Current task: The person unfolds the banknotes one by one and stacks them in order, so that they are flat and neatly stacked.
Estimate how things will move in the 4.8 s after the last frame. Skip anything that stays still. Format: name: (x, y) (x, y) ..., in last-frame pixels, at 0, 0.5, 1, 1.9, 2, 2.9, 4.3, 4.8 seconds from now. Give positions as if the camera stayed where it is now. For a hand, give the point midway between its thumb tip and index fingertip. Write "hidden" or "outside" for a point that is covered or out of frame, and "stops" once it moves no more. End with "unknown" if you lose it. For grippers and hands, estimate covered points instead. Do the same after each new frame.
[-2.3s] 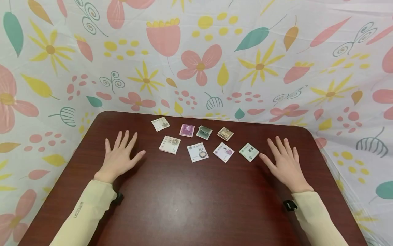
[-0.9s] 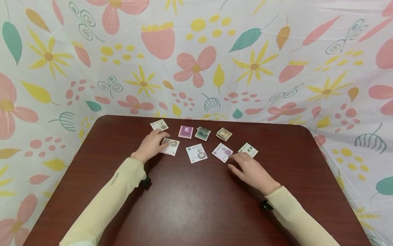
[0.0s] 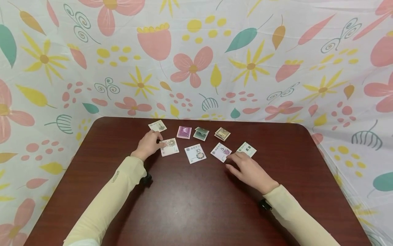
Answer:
beige 20 banknote: (169, 147) (168, 149) (172, 152) (198, 173) (199, 174) (208, 161) (204, 163) (205, 165)
left hand: (170, 143) (167, 142) (172, 142) (203, 157) (205, 158) (200, 155) (200, 160) (198, 161)
right hand: (233, 163) (233, 162) (227, 161) (212, 163) (211, 165) (220, 159) (217, 153) (222, 156)

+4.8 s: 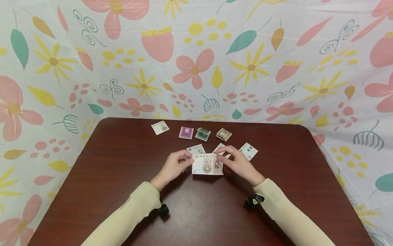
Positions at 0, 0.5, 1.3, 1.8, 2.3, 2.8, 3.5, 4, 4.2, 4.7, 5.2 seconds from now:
beige 20 banknote: (206, 164) (208, 164) (205, 170) (205, 173) (204, 174) (204, 174) (204, 178) stops
left hand: (200, 161) (195, 162) (194, 167) (195, 173) (195, 174) (195, 174) (193, 165) (194, 151) stops
right hand: (223, 156) (230, 157) (230, 169) (229, 172) (229, 173) stops

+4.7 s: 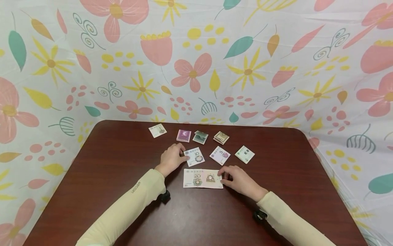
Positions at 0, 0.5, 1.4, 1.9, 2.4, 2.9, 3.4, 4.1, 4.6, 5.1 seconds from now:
blue 10 banknote: (194, 156) (194, 156) (194, 154) (198, 159) (202, 170) (204, 173) (204, 172) (203, 172) (206, 172) (206, 170)
left hand: (193, 154) (193, 154) (193, 147) (197, 152) (202, 161) (202, 164) (204, 163) (201, 162) (198, 160) (195, 160)
right hand: (226, 179) (226, 179) (226, 177) (223, 170) (218, 162) (217, 164) (217, 164) (217, 162) (222, 164) (226, 163)

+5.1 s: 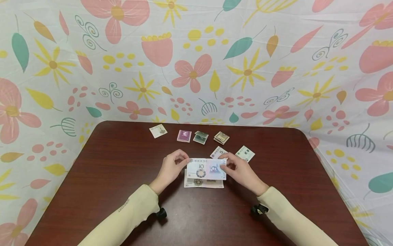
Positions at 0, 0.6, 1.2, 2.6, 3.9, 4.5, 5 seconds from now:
blue 10 banknote: (206, 169) (204, 168) (204, 171) (204, 178) stops
left hand: (195, 160) (192, 159) (193, 167) (195, 175) (194, 171) (194, 173) (194, 174)
right hand: (226, 163) (227, 166) (227, 169) (226, 176) (227, 171) (230, 165) (231, 153)

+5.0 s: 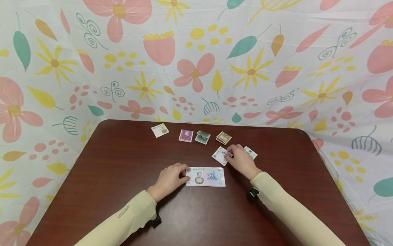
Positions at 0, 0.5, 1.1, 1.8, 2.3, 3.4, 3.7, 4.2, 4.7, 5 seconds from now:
light purple 5 banknote: (222, 156) (221, 157) (223, 157) (221, 159) (215, 163) (205, 168) (204, 169) (203, 169) (206, 170) (206, 167)
left hand: (196, 175) (196, 175) (196, 174) (196, 175) (197, 172) (202, 168) (200, 166) (199, 167) (196, 167) (194, 167)
right hand: (233, 154) (233, 155) (237, 152) (237, 157) (230, 165) (218, 164) (218, 162) (222, 165) (225, 165) (228, 163)

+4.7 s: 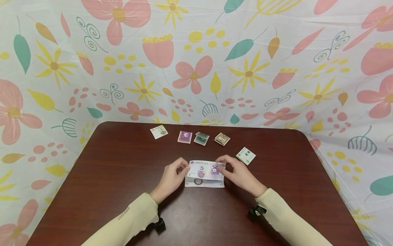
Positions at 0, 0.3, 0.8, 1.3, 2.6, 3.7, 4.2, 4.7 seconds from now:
left hand: (195, 168) (193, 168) (194, 173) (194, 177) stops
right hand: (223, 166) (227, 164) (226, 171) (225, 175) (225, 176) (226, 176) (241, 162) (252, 156)

